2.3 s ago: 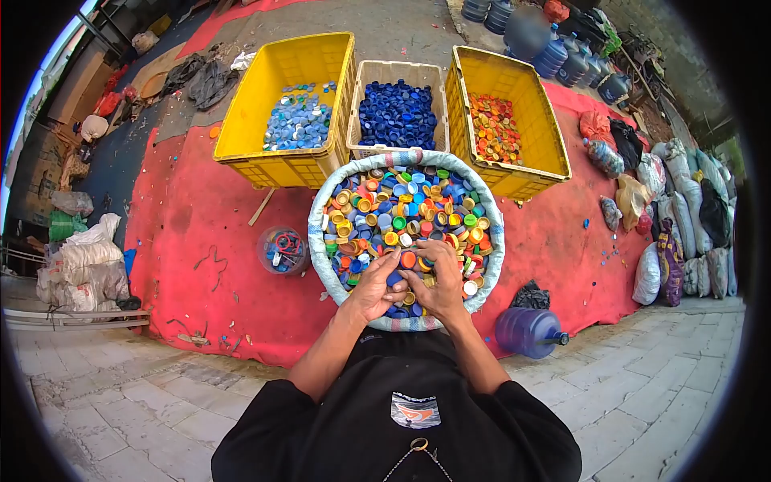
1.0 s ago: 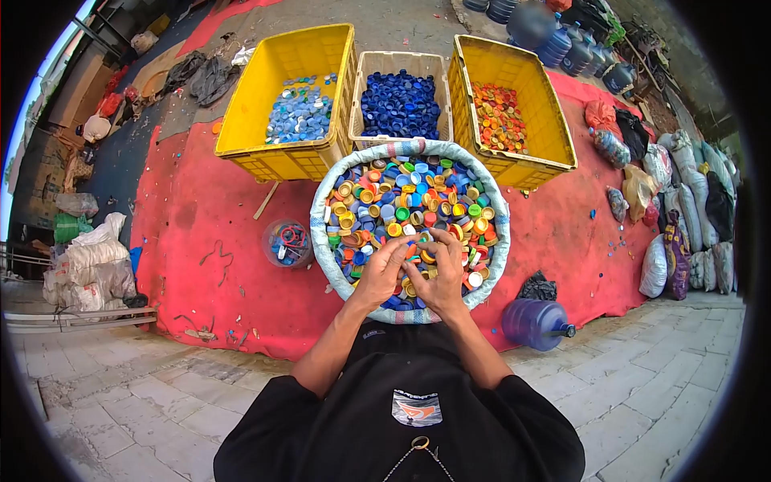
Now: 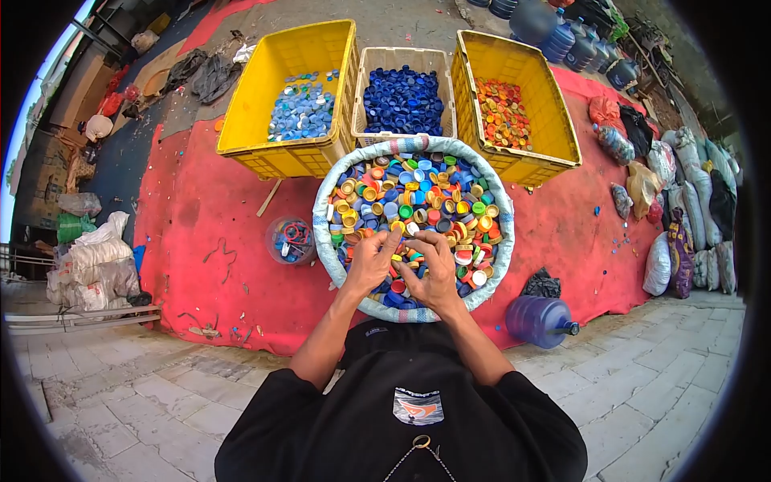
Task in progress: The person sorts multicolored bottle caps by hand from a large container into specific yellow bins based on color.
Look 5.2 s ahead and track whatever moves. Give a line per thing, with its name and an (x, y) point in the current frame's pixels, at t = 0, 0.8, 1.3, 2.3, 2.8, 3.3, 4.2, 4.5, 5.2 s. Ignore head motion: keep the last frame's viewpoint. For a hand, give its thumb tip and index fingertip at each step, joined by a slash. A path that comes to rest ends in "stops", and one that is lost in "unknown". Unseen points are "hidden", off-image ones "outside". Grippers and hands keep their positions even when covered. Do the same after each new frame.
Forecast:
dark blue bottle caps: hidden (369, 248) (345, 269) hidden hidden (381, 270) (390, 223) (381, 104) hidden
dark blue bottle caps: hidden hidden hidden hidden (406, 265) (405, 256) (428, 225) (424, 108) hidden
left hand: (398, 230)/(393, 253) (365, 231)/(376, 234) (345, 250)/(349, 246) (363, 265)/(355, 259) (368, 259)/(362, 258) (388, 250)/(395, 250) (386, 213)/(395, 204) (348, 88)/(376, 93) (372, 238)/(371, 241)
right hand: (399, 263)/(411, 242) (439, 252)/(449, 240) (403, 250)/(390, 239) (411, 248)/(422, 233) (410, 262)/(409, 250) (423, 244)/(401, 241) (437, 240)/(427, 211) (436, 120)/(427, 105) (436, 255)/(441, 239)

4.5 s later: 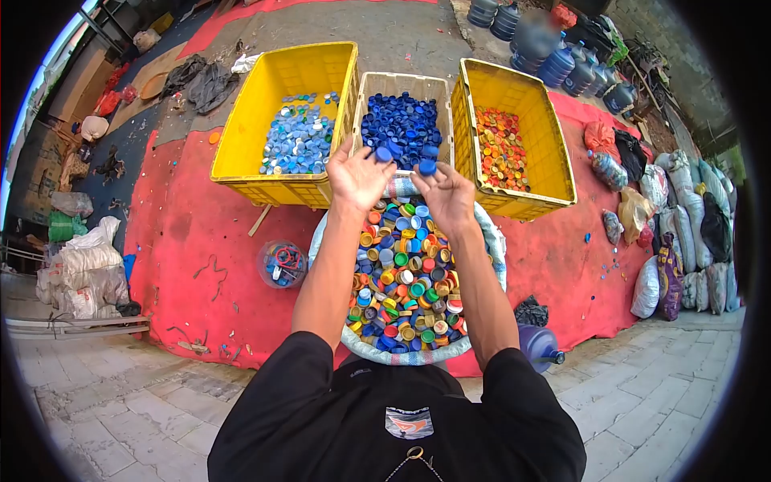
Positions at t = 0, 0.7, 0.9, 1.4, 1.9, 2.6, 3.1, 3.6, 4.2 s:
green bottle caps: hidden hidden hidden hidden (476, 307) (467, 331) (467, 328) (467, 325) (478, 340)
green bottle caps: hidden hidden hidden hidden hidden hidden (392, 297) (381, 313) hidden
left hand: (351, 137)/(379, 139) (369, 290)/(367, 291) (364, 297)/(364, 297) (349, 319)/(348, 318) (413, 305)/(407, 286) (420, 299)/(408, 278) (378, 290)/(391, 287) (388, 293)/(387, 300) (436, 303)/(429, 282)
right hand: (439, 177)/(430, 156) (429, 306)/(435, 291) (416, 285)/(422, 268) (401, 269)/(405, 247) (487, 301)/(487, 285) (479, 325)/(475, 309) (451, 320)/(463, 315) (453, 316)/(464, 305) (499, 331)/(485, 323)

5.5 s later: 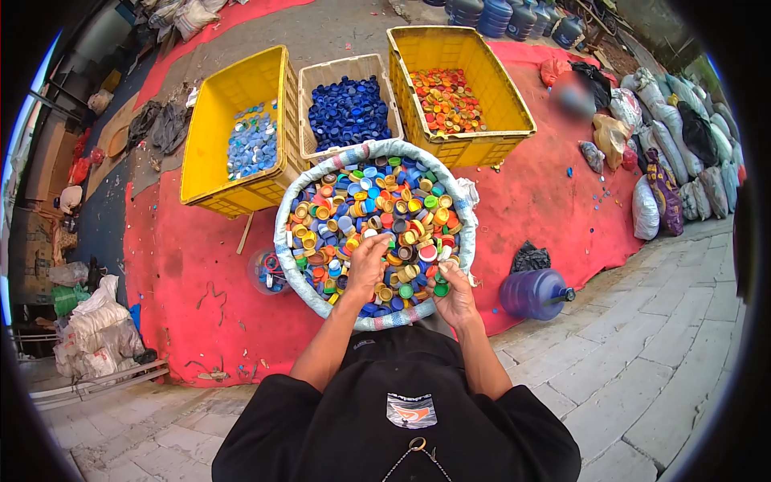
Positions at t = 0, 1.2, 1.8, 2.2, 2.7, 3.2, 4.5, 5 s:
left hand: (385, 243)/(387, 239) (261, 244)/(282, 255) (364, 268)/(357, 246) (390, 258)/(395, 232) (384, 255)/(380, 241) (313, 261)/(322, 266) (339, 302)/(327, 292) (344, 298)/(332, 290)
right hand: (443, 266)/(443, 268) (385, 207)/(391, 198) (437, 267)/(440, 261) (446, 278)/(450, 272) (433, 273)/(437, 264) (392, 227)/(390, 216) (420, 267)/(404, 250) (389, 270)/(389, 266)

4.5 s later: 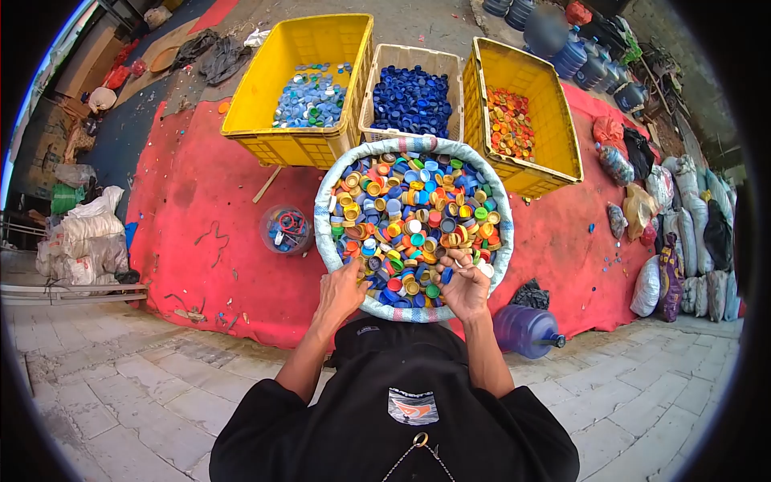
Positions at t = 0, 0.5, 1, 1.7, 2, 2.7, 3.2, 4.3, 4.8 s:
dark blue bottle caps: (447, 276) (441, 286) (444, 278) (448, 266) (450, 261) (465, 274) (465, 258) hidden hidden
left hand: (368, 283)/(360, 269) (372, 280)/(364, 268) (365, 272)/(372, 264) (369, 260)/(369, 258) (390, 259)/(374, 246) (413, 255)/(413, 242) (413, 237)/(424, 234) (382, 252)/(376, 249) (399, 261)/(394, 259)
right hand: (464, 272)/(454, 252) (434, 267)/(433, 262) (411, 264)/(417, 249) (410, 257)/(414, 237) (461, 248)/(446, 240) (474, 264)/(459, 251) (479, 262)/(463, 241) (477, 264)/(482, 245) (467, 273)/(475, 246)

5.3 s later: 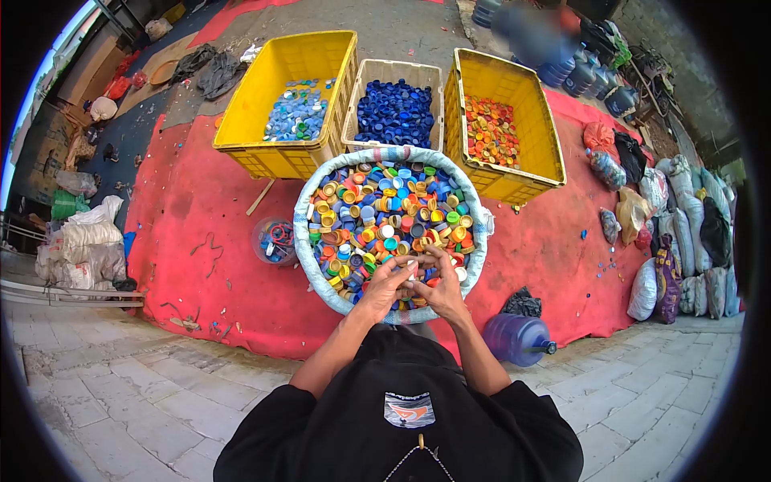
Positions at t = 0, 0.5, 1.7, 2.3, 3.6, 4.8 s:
white bottle caps: hidden (366, 257) hidden (403, 280) (352, 267) hidden
white bottle caps: hidden hidden (484, 316) (447, 270) (400, 273) hidden
left hand: (411, 264)/(414, 259) (376, 260)/(368, 248) (451, 272)/(470, 254) (405, 266)/(419, 270) (344, 255)/(360, 249) (266, 177)/(277, 173)
right hand: (409, 284)/(425, 248) (458, 286)/(479, 258) (494, 318)/(487, 308) (446, 269)/(448, 279) (419, 283)/(401, 255) (368, 194)/(378, 180)

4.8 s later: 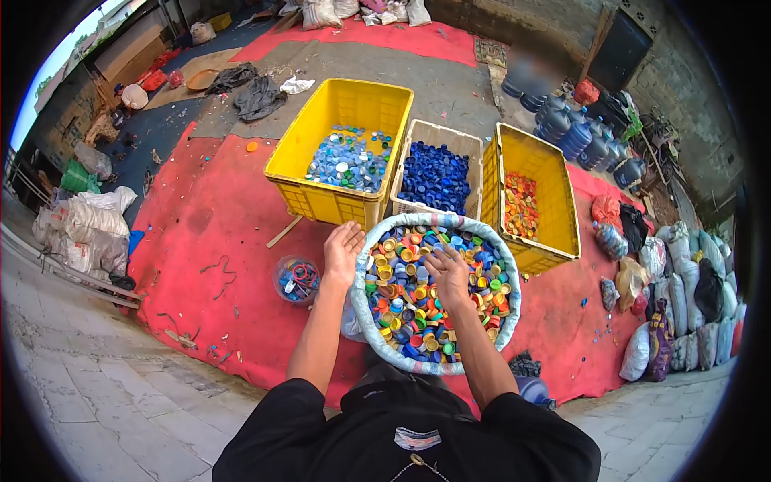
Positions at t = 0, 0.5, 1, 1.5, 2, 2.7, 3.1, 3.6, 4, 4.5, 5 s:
gold bottle caps: hidden hidden hidden hidden hidden (377, 294) (356, 336) hidden hidden hidden hidden
gold bottle caps: hidden hidden hidden hidden hidden hidden hidden (425, 276) (446, 338) (445, 340) (462, 338)
left hand: (346, 224)/(353, 222) (376, 291)/(367, 276) (391, 273)/(383, 256) (393, 278)/(390, 267) (399, 283)/(399, 261) (369, 281)/(375, 284) (351, 311)/(355, 315) (381, 293)/(371, 279) (384, 272)/(394, 260) (391, 274)/(392, 252) (399, 296)/(401, 291)
right hand: (441, 258)/(444, 245) (459, 341)/(459, 327) (456, 343)/(458, 330) (458, 334)/(459, 321) (454, 332)/(455, 318) (441, 301)/(445, 282) (419, 276)/(415, 253) (430, 285)/(423, 274) (463, 324)/(448, 313) (457, 326)/(445, 317) (412, 320)/(422, 292)

